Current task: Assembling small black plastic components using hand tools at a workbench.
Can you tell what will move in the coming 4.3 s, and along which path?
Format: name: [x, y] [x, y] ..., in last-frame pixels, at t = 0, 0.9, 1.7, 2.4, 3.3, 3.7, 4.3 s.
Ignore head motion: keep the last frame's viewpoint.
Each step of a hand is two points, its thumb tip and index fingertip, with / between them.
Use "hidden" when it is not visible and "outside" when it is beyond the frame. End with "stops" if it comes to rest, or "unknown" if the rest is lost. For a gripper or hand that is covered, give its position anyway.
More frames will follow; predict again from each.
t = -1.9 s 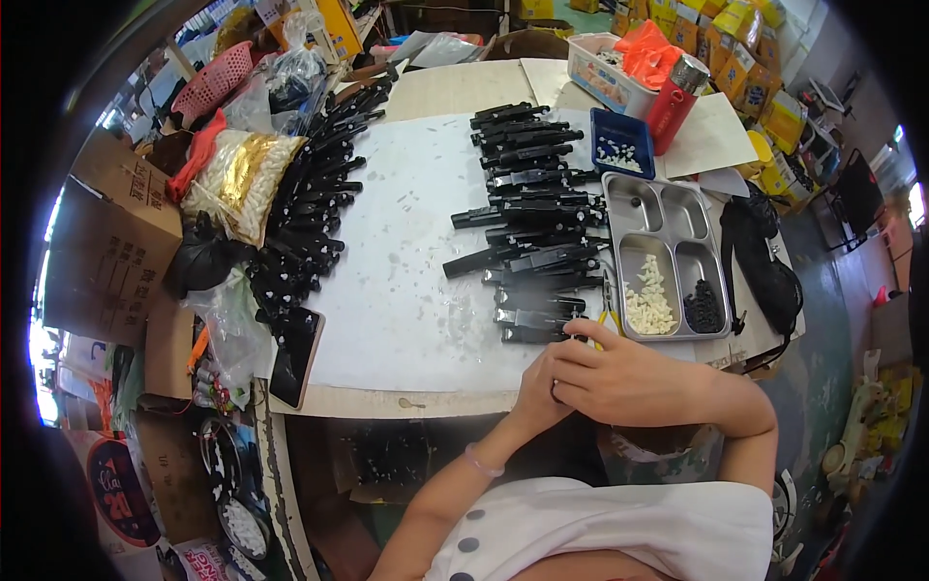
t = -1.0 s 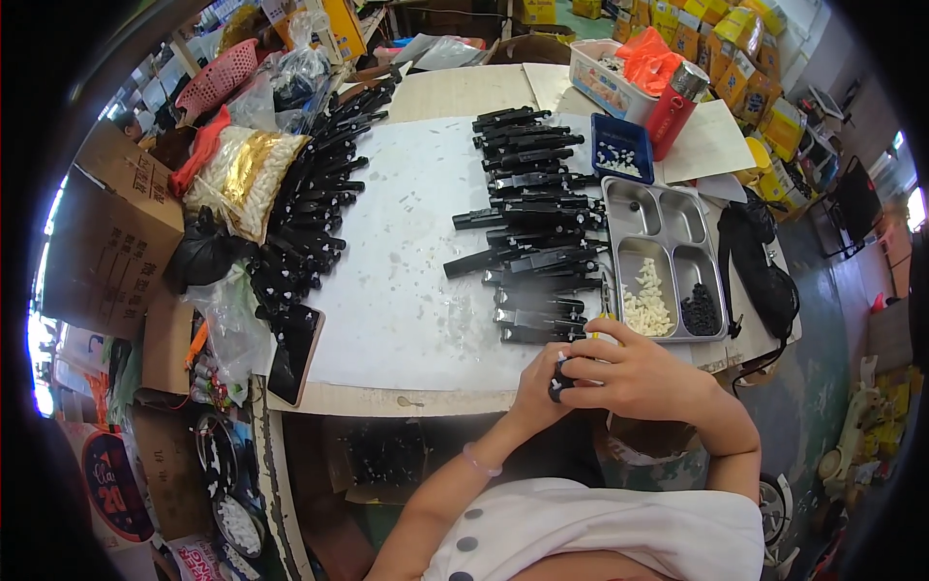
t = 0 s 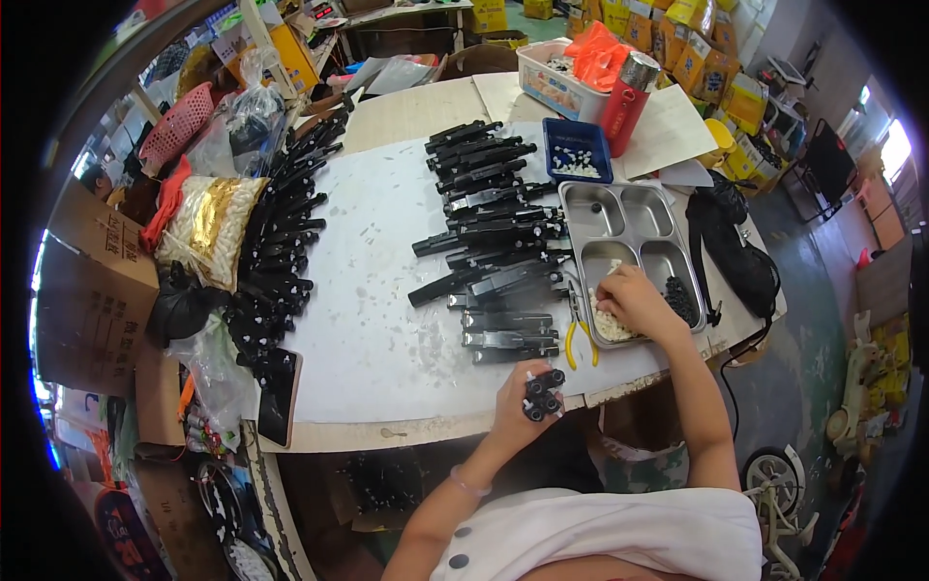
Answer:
right hand: [603, 307]/[602, 297] [561, 392]/[562, 375] [552, 395]/[553, 384] [562, 406]/[558, 388] [601, 311]/[602, 304] [603, 338]/[602, 326] [562, 382]/[569, 369]

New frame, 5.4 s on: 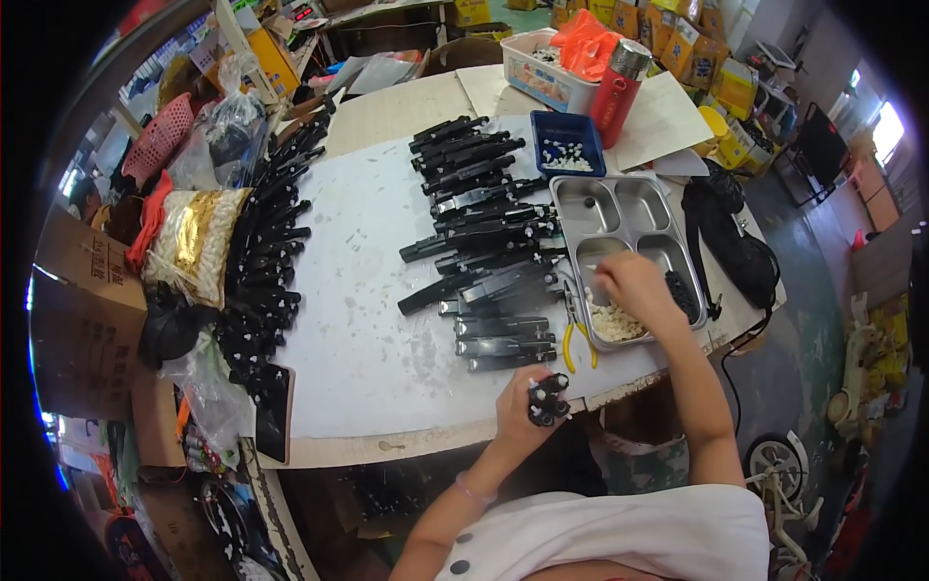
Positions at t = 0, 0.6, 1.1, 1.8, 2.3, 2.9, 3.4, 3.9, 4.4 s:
right hand: [597, 283]/[602, 278] [576, 409]/[571, 398] [573, 418]/[567, 404] [582, 419]/[588, 415] [600, 268]/[601, 262] [585, 397]/[577, 387] [557, 424]/[551, 415] [569, 425]/[555, 417] [567, 431]/[566, 417]

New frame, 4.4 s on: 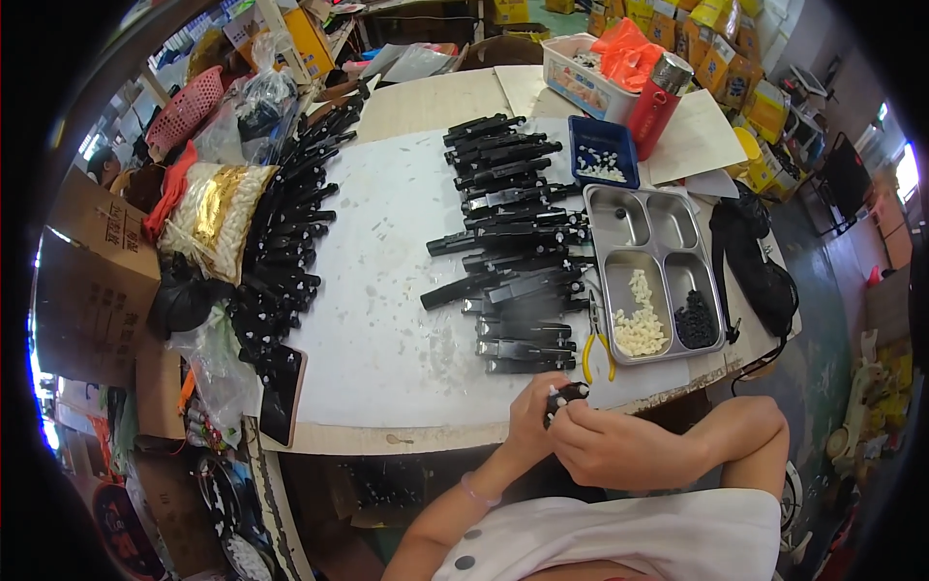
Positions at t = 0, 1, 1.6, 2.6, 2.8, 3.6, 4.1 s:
left hand: [574, 408]/[558, 380] [586, 405]/[569, 374] [589, 403]/[569, 374] [584, 419]/[587, 378] [584, 418]/[588, 381] [590, 412]/[586, 368] [581, 416]/[583, 381]
right hand: [582, 441]/[582, 427] [594, 427]/[583, 418] [592, 423]/[582, 415] [599, 428]/[591, 415] [598, 431]/[593, 420] [611, 413]/[610, 404] [606, 438]/[604, 421]

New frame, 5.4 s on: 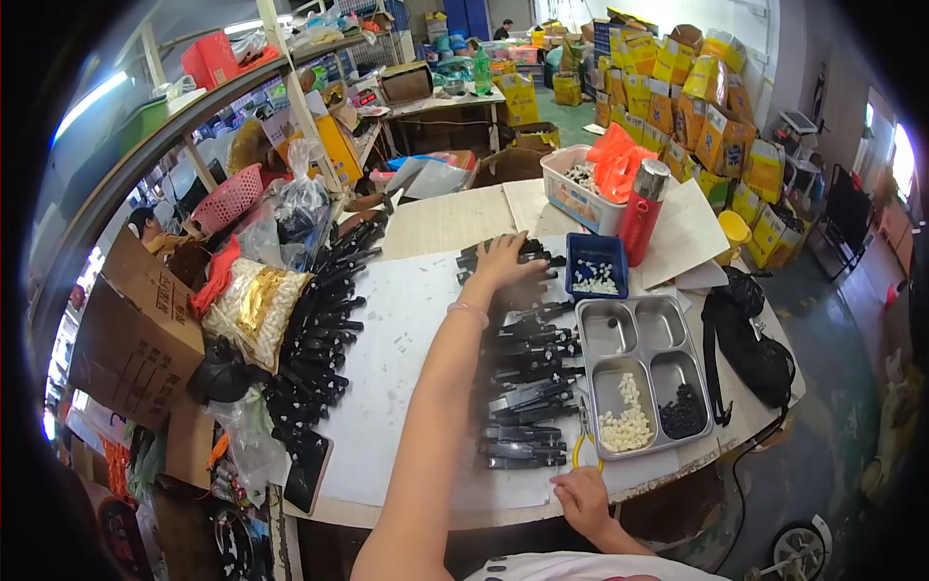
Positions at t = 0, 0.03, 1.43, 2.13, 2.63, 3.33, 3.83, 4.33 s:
yellow-handled pliers: [585, 434] [585, 434] [563, 521] [515, 524] [573, 508] [560, 495] [496, 555] [594, 497]
long black plastic part: [523, 449] [523, 449] [523, 449] [523, 449] [523, 449] [489, 486] [450, 564] hidden
left hand: [543, 268]/[522, 233] [543, 268]/[522, 233] [500, 495]/[490, 469] [484, 522]/[479, 510] [463, 555]/[461, 534] [526, 481]/[525, 459] [457, 563]/[465, 557] [553, 479]/[556, 463]
right hand: [553, 491]/[554, 481] [557, 487]/[559, 476] [560, 524]/[562, 526] [514, 534]/[526, 527] [564, 520]/[557, 524] [559, 498]/[558, 495] [501, 559]/[506, 549] [588, 502]/[584, 504]

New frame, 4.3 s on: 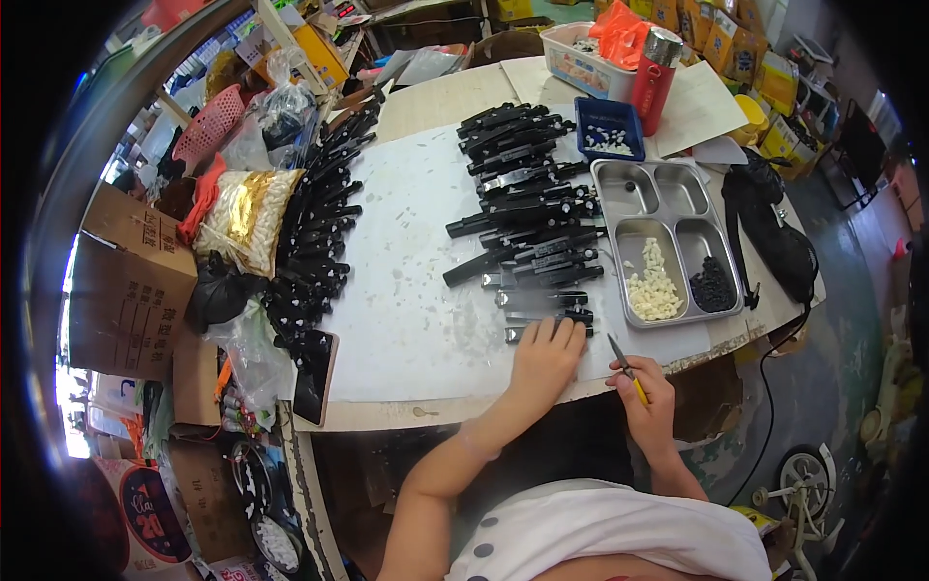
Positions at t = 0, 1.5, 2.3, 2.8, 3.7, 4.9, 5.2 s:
yellow-handled pliers: [629, 370] [614, 373] [576, 362] [538, 440] [615, 361] [555, 407] [570, 402]
long black plastic part: [550, 315] [550, 315] [508, 355] [480, 458] hidden hidden hidden
long black plastic part: [543, 299] [543, 299] [543, 299] [543, 299] [536, 345] [496, 415] [490, 419]
left hand: [579, 354]/[581, 334] [529, 407]/[538, 385] [537, 350]/[530, 326] [493, 453]/[503, 446] [565, 357]/[567, 332] [511, 414]/[521, 413] [515, 422]/[517, 401]
right hand: [619, 379]/[614, 383] [606, 381]/[595, 391] [569, 373]/[573, 369] [537, 446]/[546, 433] [608, 368]/[601, 373] [545, 421]/[562, 413] [558, 413]/[575, 403]

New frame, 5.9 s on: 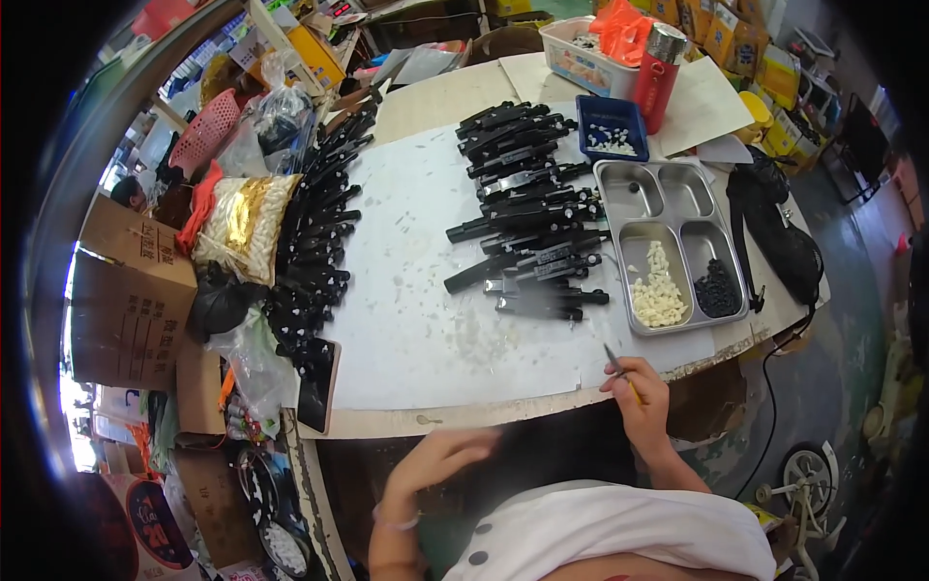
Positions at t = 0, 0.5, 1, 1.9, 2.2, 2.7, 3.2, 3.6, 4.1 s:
yellow-handled pliers: [624, 375] [627, 364] [578, 368] [608, 398] [629, 384] [605, 377] [554, 439] [571, 417] [591, 389]
long black plastic part: [540, 309] [530, 322] [504, 365] hidden hidden hidden hidden hidden hidden
long black plastic part: [566, 295] [566, 295] [566, 295] [572, 329] [561, 351] [543, 397] [489, 492] hidden hidden
left hand: [483, 449]/[490, 430] [560, 344]/[564, 326] [543, 355]/[537, 331] [585, 360]/[594, 330] [586, 349]/[588, 328] [570, 366]/[571, 343] [492, 452]/[502, 453] [417, 458]/[414, 454] [537, 357]/[543, 335]
right hand: [610, 387]/[607, 390] [623, 373]/[618, 377] [573, 380]/[578, 374] [598, 406]/[597, 406] [620, 394]/[620, 394] [599, 388]/[605, 385] [553, 452]/[566, 440] [565, 429]/[576, 419] [585, 396]/[580, 397]

